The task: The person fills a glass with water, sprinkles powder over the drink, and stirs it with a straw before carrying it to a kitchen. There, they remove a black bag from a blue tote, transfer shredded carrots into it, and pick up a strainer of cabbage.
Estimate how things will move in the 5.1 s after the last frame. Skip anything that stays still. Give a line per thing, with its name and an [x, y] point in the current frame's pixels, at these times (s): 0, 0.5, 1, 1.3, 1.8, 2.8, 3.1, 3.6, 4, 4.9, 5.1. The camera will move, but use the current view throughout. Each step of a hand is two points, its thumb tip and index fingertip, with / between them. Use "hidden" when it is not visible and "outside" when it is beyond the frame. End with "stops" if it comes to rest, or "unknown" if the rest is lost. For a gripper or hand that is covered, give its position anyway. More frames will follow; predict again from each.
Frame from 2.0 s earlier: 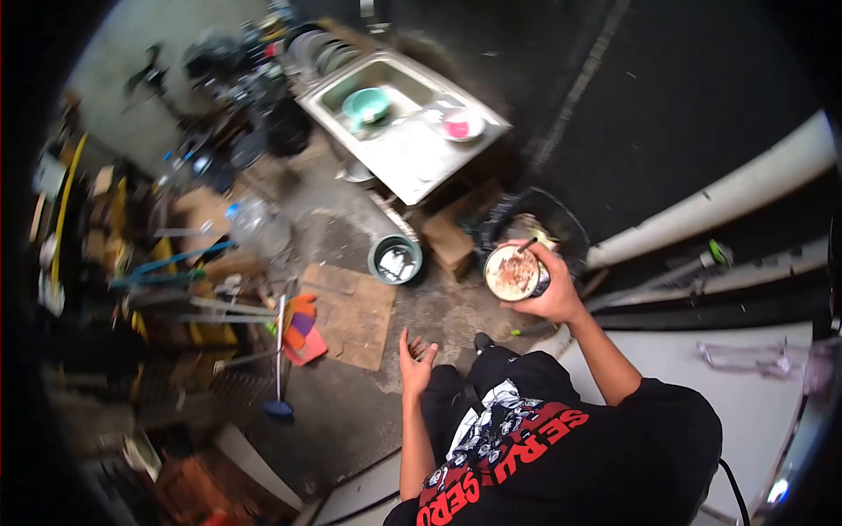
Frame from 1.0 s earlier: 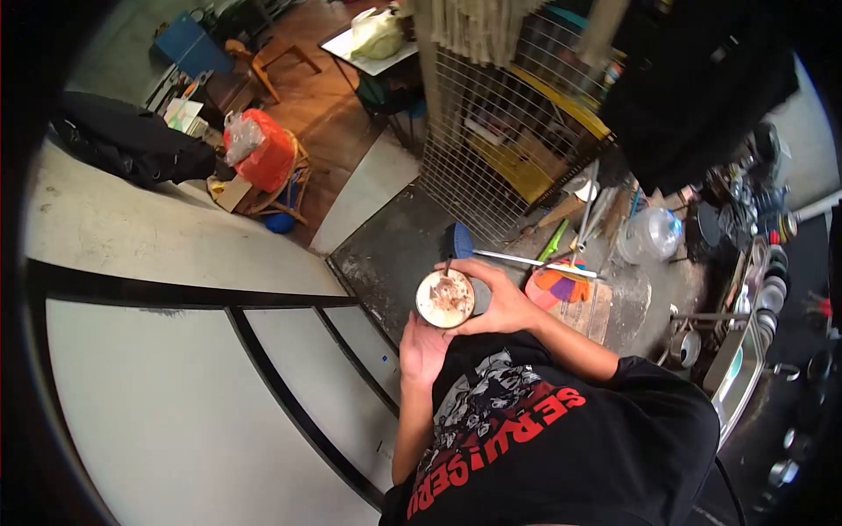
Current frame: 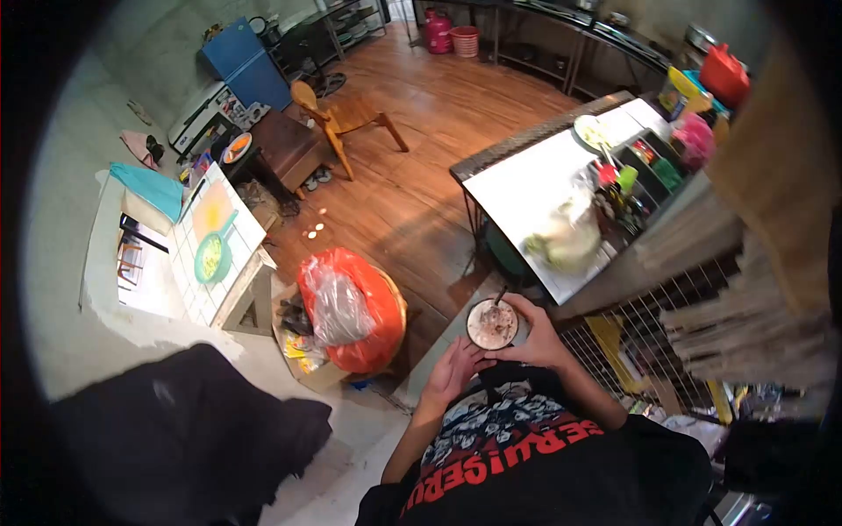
glass of creamy drink with straw: [492, 325] [412, 137] [377, 65] [388, 39] [392, 10] outside outside outside outside [333, 4] [333, 4]
left hand: [459, 333]/[486, 330] [387, 172]/[407, 169] [365, 90]/[380, 92] [377, 59]/[390, 60] [385, 28]/[394, 28] outside outside outside [334, 2]/[338, 3] stops
right hand: [493, 357]/[497, 301] [407, 152]/[414, 126] [370, 69]/[382, 58] [384, 42]/[392, 33] [391, 10]/[394, 6] outside outside outside outside [335, 3]/[332, 3] [336, 2]/[334, 2]

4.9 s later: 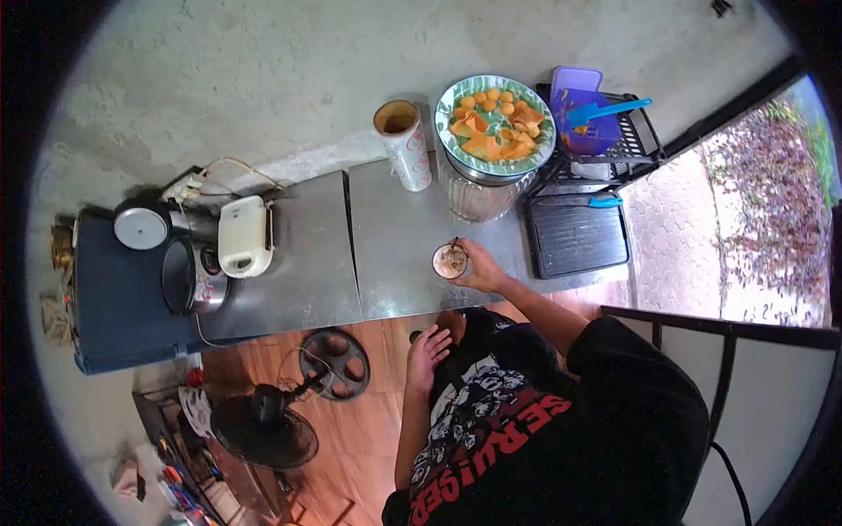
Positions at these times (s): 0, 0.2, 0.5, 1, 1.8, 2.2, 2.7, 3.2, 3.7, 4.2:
left hand: [424, 332]/[436, 327] [427, 340]/[440, 338] [453, 375]/[431, 358] outside outside outside outside outside outside outside
right hand: [454, 282]/[455, 242] [461, 286]/[462, 252] [439, 343]/[430, 352] outside outside outside outside outside outside outside

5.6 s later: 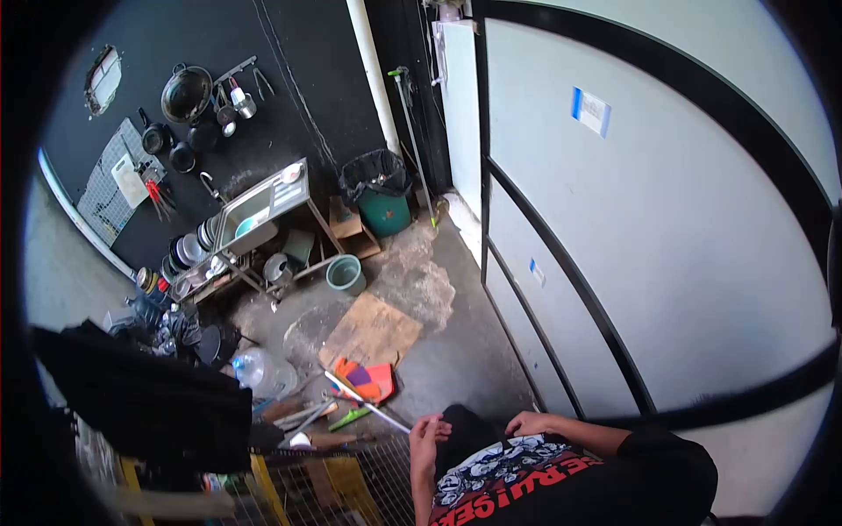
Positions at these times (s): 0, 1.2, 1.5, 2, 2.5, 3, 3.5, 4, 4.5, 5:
left hand: [434, 417]/[442, 415] [452, 132]/[446, 138] [470, 119]/[460, 122] [513, 124]/[517, 125] [563, 113]/[568, 113] [589, 103]/[590, 106] [633, 101]/[631, 104] [640, 103]/[641, 106] [636, 100]/[635, 102] [626, 93]/[625, 96]
right hand: [513, 437]/[504, 435] [451, 150]/[451, 158] [489, 122]/[483, 128] [536, 123]/[534, 127] [602, 144]/[599, 146] [605, 118]/[602, 121] [657, 133]/[652, 134] [674, 119]/[673, 121] [660, 99]/[659, 103] [646, 86]/[646, 89]

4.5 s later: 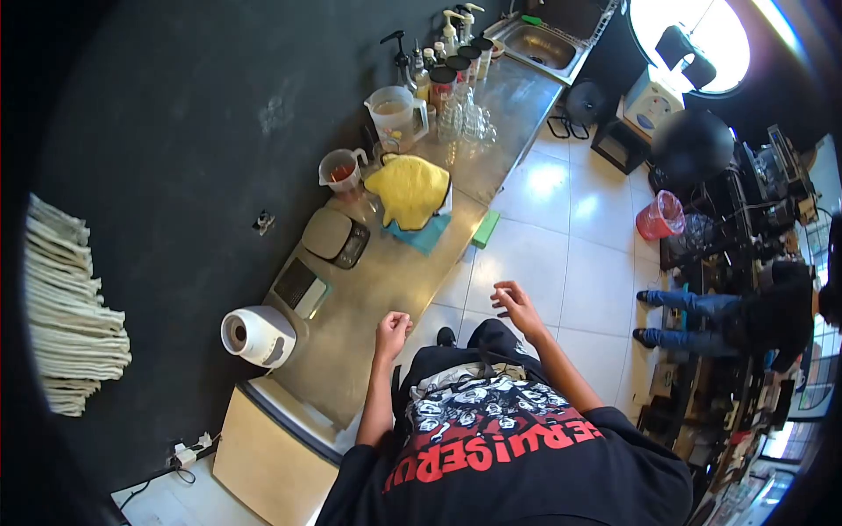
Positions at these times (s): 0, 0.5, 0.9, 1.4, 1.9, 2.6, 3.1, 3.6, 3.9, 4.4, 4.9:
yellow cloth with black trim: [409, 188] [409, 188] [406, 175] [404, 264] [382, 399] [354, 421] [427, 391] [364, 353] [355, 347] [340, 331] [348, 345]
left hand: [406, 315]/[407, 318] [372, 272]/[374, 276] [392, 210]/[389, 216] [449, 319]/[446, 315] [486, 403]/[486, 399] [490, 408]/[491, 406] [408, 417]/[408, 411] [337, 363]/[337, 365] [323, 345]/[326, 345] [311, 328]/[314, 324] [324, 351]/[326, 346]
right hand: [497, 290]/[494, 287] [441, 190]/[446, 181] [434, 151]/[431, 150] [413, 290]/[406, 281] [374, 392]/[369, 394] [359, 443]/[362, 444] [413, 365]/[416, 368] [334, 300]/[332, 285] [312, 295]/[311, 272] [306, 296]/[297, 274] [336, 245]/[348, 219]

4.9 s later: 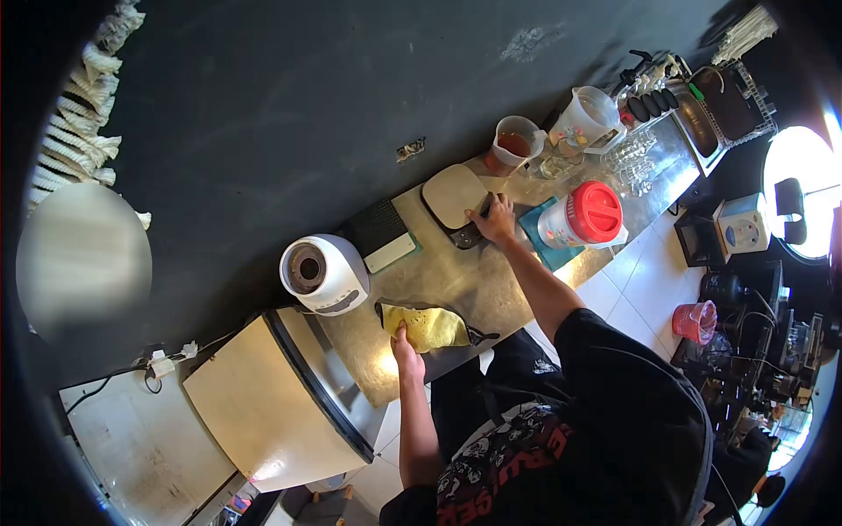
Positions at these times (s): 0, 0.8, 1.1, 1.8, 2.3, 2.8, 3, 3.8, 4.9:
yellow cloth with black trim: [429, 327] [440, 312] [491, 317] [539, 299] [597, 267] [580, 218] [571, 220] [587, 213] [579, 219]
black kitchen scale with grey platform: [459, 204] [439, 217] stops
small measuring jug of red liquid: [514, 145] [514, 145] [514, 145] [514, 145] [514, 145] [514, 145] [514, 145] [514, 145] [493, 158]
left hand: [401, 324]/[399, 316] [430, 310]/[433, 304] [462, 318]/[454, 331] [560, 320]/[553, 311] [575, 269]/[564, 274] [611, 218]/[593, 186] [620, 220]/[604, 185] [620, 220]/[606, 183] [495, 289]/[478, 282]
right hand: [467, 213]/[489, 192] [455, 308]/[458, 295] [519, 317]/[527, 321] [579, 306]/[573, 283] [661, 241]/[661, 233] [633, 212]/[618, 206] [606, 227]/[590, 224] [615, 201]/[608, 194] [515, 146]/[509, 142]

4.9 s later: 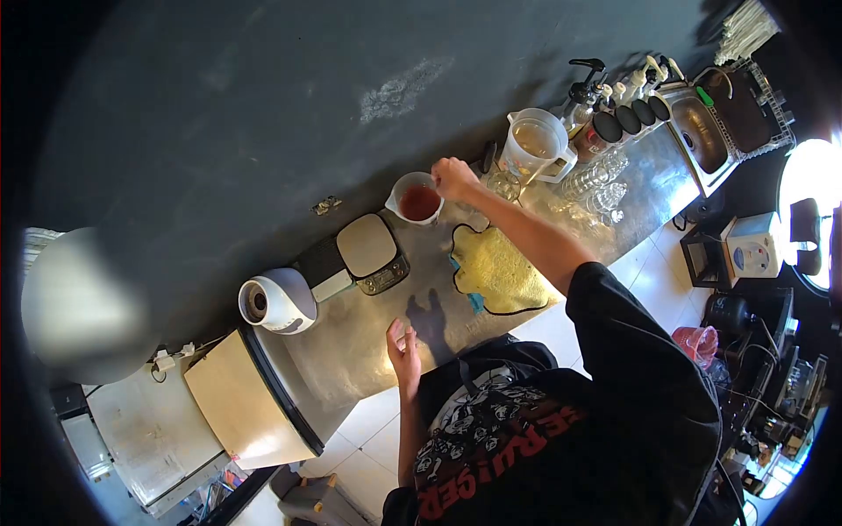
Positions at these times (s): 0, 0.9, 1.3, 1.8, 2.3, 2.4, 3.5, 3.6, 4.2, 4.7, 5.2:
yellow cloth with black trim: [497, 268] [497, 268] [498, 263] [495, 264] [522, 258] [540, 250] [578, 224] stops
small measuring jug of red liquid: [417, 200] [397, 209] stops
clear glass jar: [501, 185] [501, 185] [501, 185] [501, 185] [501, 185] [501, 185] [501, 185] [501, 185] [501, 185] [461, 186] [435, 188]
left hand: [407, 331]/[397, 320] [443, 320]/[435, 310] [461, 278]/[466, 271] [467, 282]/[471, 274] [492, 273]/[496, 267] [506, 267]/[510, 262] [519, 301]/[520, 305] [505, 316]/[506, 323] [467, 328]/[472, 333] [463, 388]/[467, 388] [458, 388]/[463, 386]
right hand: [441, 185]/[437, 180] [541, 246]/[547, 226] [530, 282]/[533, 258] [530, 294]/[525, 282] [553, 286]/[549, 280] [573, 277]/[567, 271] [614, 268]/[617, 255] [622, 276]/[623, 267] [495, 223]/[525, 197] [452, 200]/[473, 175] [430, 210]/[452, 198]

